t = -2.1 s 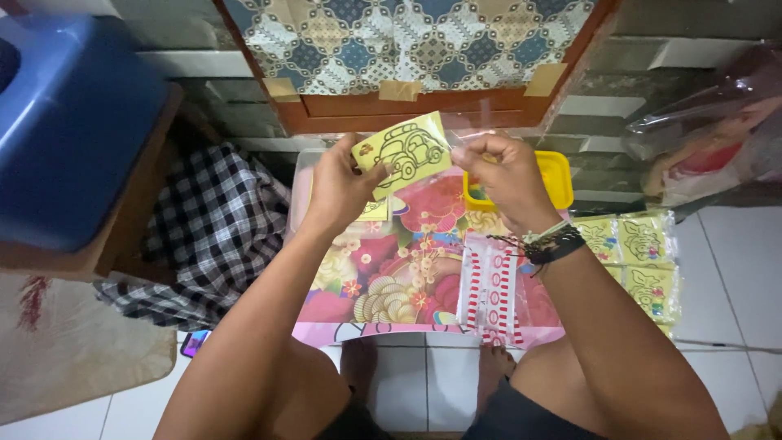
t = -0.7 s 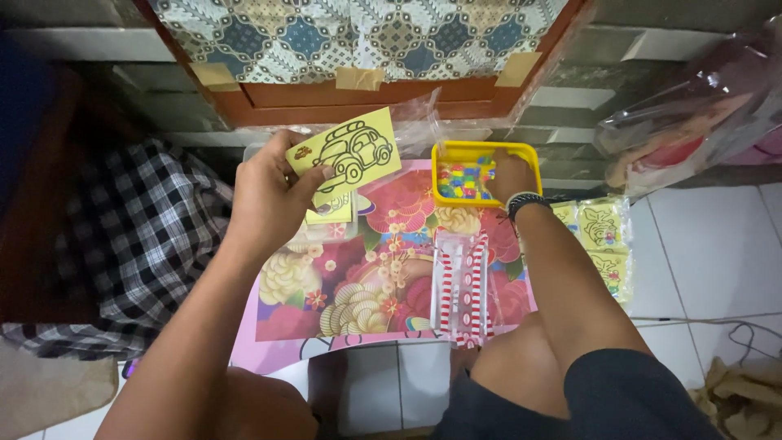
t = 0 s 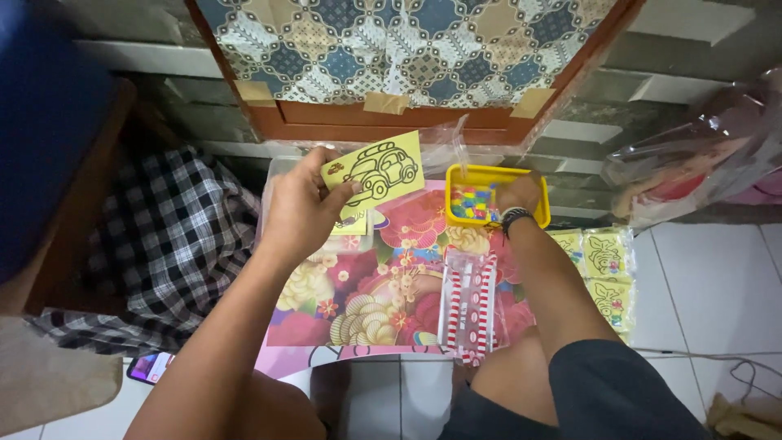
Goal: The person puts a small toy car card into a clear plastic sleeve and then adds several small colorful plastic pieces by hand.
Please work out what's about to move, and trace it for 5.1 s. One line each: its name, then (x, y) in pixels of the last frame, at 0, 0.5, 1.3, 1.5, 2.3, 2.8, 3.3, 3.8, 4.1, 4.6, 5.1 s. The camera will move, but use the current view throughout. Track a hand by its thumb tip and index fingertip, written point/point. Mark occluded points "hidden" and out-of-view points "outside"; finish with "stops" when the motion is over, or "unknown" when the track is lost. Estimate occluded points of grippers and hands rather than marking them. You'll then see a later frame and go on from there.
yellow car card in clear sleeve: (375, 172) (376, 167) (402, 175) (416, 180) (422, 178) (411, 180) (382, 156) (388, 166) (401, 182) (384, 166) (321, 146)
strip of colorful pieces: hidden (524, 153) (476, 187) (475, 185) (436, 171) (426, 182) (392, 161) (395, 171) (401, 193) (375, 186) (319, 168)
left hand: (350, 190)/(345, 167) (352, 186)/(344, 164) (379, 185)/(370, 160) (393, 189)/(385, 162) (403, 180)/(395, 159) (402, 173)/(388, 158) (366, 149)/(353, 139) (373, 160)/(358, 145) (387, 172)/(376, 161) (370, 159)/(360, 149) (310, 147)/(296, 135)
right hand: (505, 183)/(521, 184) (548, 158)/(548, 153) (497, 179)/(501, 169) (491, 180)/(490, 168) (458, 185)/(476, 179) (444, 189)/(445, 184) (460, 191)/(469, 185) (440, 206)/(442, 191) (417, 236)/(414, 190) (443, 200)/(441, 193) (445, 164)/(434, 164)

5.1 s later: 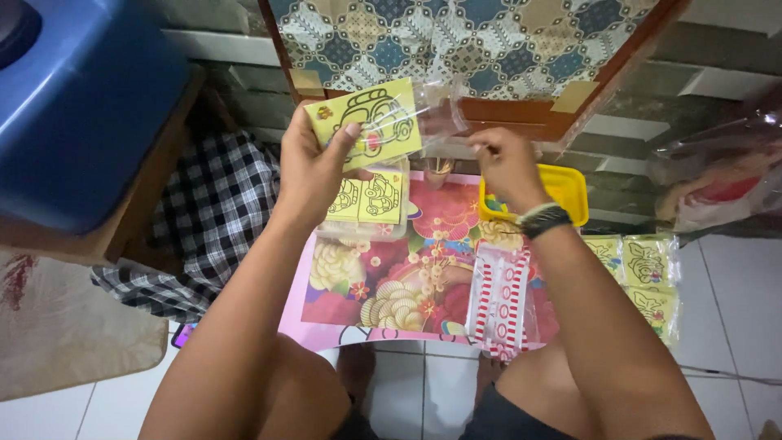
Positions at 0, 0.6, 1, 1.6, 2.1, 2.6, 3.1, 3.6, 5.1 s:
yellow car card in clear sleeve: (365, 123) (367, 121) (365, 121) (362, 122) (414, 137) (453, 153) (472, 174) (448, 149) (455, 208)
strip of colorful pieces: (362, 144) (355, 143) (353, 143) (353, 145) (403, 155) (443, 172) (450, 180) (429, 158) (457, 225)
thin wooden stick: hidden hidden hidden hidden (537, 139) (537, 168) (486, 176) (454, 157) hidden
left hand: (355, 123)/(343, 113) (354, 119)/(344, 105) (354, 124)/(343, 105) (348, 122)/(338, 109) (397, 135)/(387, 119) (441, 147)/(430, 135) (458, 168)/(447, 153) (434, 139)/(421, 131) (451, 161)/(444, 152)
right hand: (479, 150)/(468, 150) (429, 169)/(439, 166) (430, 165)/(437, 149) (468, 143)/(468, 146) (570, 139)/(571, 141) (564, 172)/(560, 168) (493, 183)/(500, 181) (530, 162)/(525, 154) (484, 168)/(481, 173)

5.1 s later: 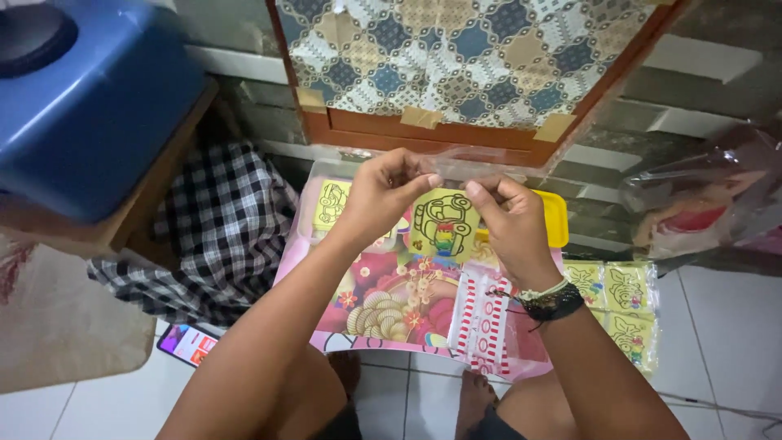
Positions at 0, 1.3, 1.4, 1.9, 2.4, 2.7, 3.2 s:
yellow car card in clear sleeve: (442, 224) (454, 224) (453, 222) (457, 217) (451, 211) (463, 216) (467, 220)
strip of colorful pieces: (444, 238) (449, 241) (450, 239) (454, 232) (450, 227) (461, 232) (467, 231)
left hand: (440, 181)/(433, 173) (450, 202)/(449, 191) (447, 197)/(446, 187) (438, 184)/(432, 132) (439, 183)/(451, 163) (455, 192)/(464, 168) (457, 206)/(466, 186)
right hand: (468, 188)/(466, 193) (497, 185)/(510, 161) (494, 189)/(502, 177) (499, 182)/(500, 180) (504, 179)/(520, 159) (494, 205)/(505, 178) (504, 217)/(508, 199)

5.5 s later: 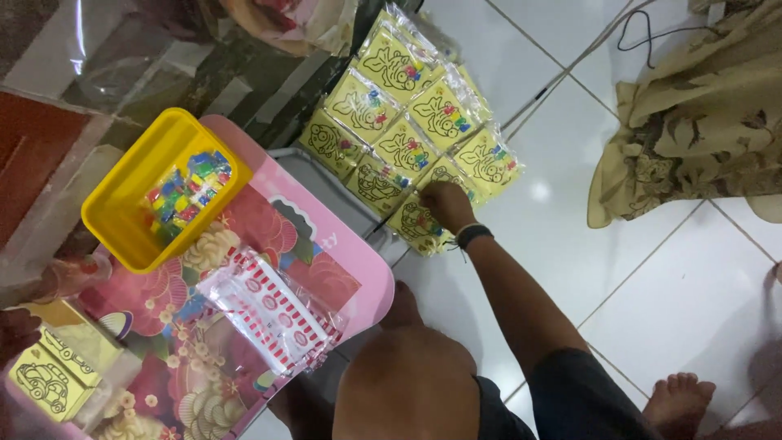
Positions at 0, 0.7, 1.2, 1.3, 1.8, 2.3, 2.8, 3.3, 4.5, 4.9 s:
yellow car card in clear sleeve: (423, 222) (405, 213) hidden hidden hidden hidden hidden hidden hidden hidden
clear plastic sleeve: hidden hidden hidden hidden (294, 270) (233, 278) outside outside outside outside
right hand: (423, 203)/(421, 199) (403, 231)/(412, 218) (182, 189)/(189, 187) (197, 216)/(202, 214) (258, 238)/(252, 234) (204, 244)/(212, 245) outside outside outside (9, 407)/(2, 408)

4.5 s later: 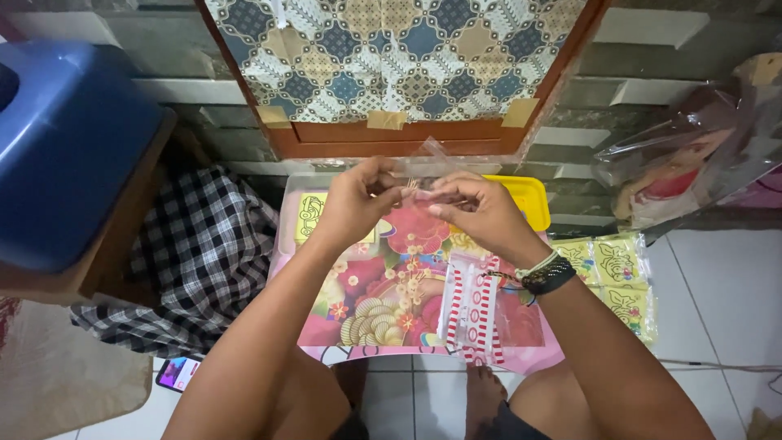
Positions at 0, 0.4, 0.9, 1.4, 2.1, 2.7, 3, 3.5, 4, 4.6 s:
clear plastic sleeve: (423, 177) (411, 221) (347, 209) (277, 225) (270, 227) (278, 228) (290, 229) (378, 217) (435, 206) (431, 212)
yellow car card: (355, 213) (355, 213) (355, 213) (355, 213) (355, 213) (347, 214) (380, 194) (466, 141) (491, 182) (480, 190)
left hand: (400, 196)/(403, 165) (399, 224)/(417, 197) (318, 211)/(326, 197) (274, 213)/(287, 199) (265, 219)/(279, 204) (276, 219)/(290, 203) (286, 218)/(296, 203) (362, 213)/(378, 197) (421, 209)/(443, 183) (434, 217)/(441, 176)
right hand: (432, 212)/(430, 197) (428, 226)/(424, 223) (379, 198)/(371, 187) (353, 234)/(353, 226) (357, 223)/(360, 224) (354, 221)/(360, 226) (382, 188)/(381, 191) (497, 158)/(509, 137) (523, 188)/(533, 178) (514, 193)/(519, 182)

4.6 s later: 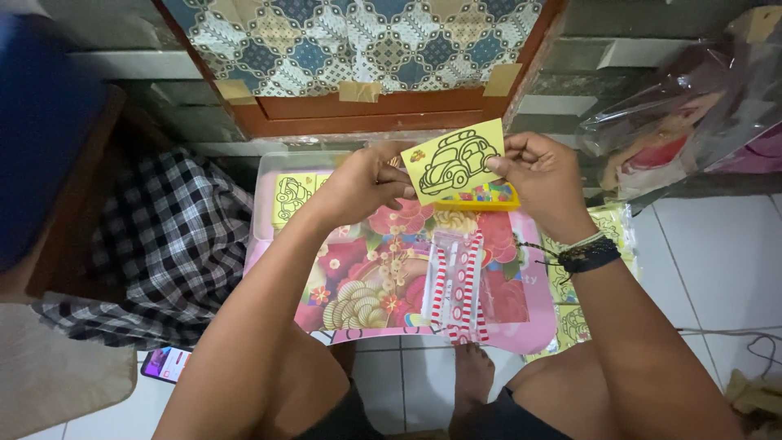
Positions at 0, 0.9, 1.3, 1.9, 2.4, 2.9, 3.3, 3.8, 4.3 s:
clear plastic sleeve: (403, 186) (401, 199) (398, 200) (433, 145) (417, 142) (425, 155) (422, 146) (415, 135) (376, 132)
yellow car card: (456, 160) (419, 182) (395, 206) (415, 147) (403, 144) (412, 156) (402, 146) (393, 137) (356, 136)
left hand: (408, 191)/(414, 146) (403, 206)/(410, 165) (410, 195)/(416, 157) (397, 171)/(387, 136) (385, 155)/(384, 128) (386, 155)/(386, 135) (384, 153)/(384, 130) (375, 148)/(374, 125) (336, 146)/(335, 121)
right hand: (493, 162)/(498, 150) (445, 174)/(448, 160) (423, 195)/(419, 180) (471, 153)/(475, 148) (464, 163)/(463, 154) (459, 155)/(477, 133) (482, 152)/(484, 145) (493, 143)/(492, 141) (492, 177)/(489, 173)

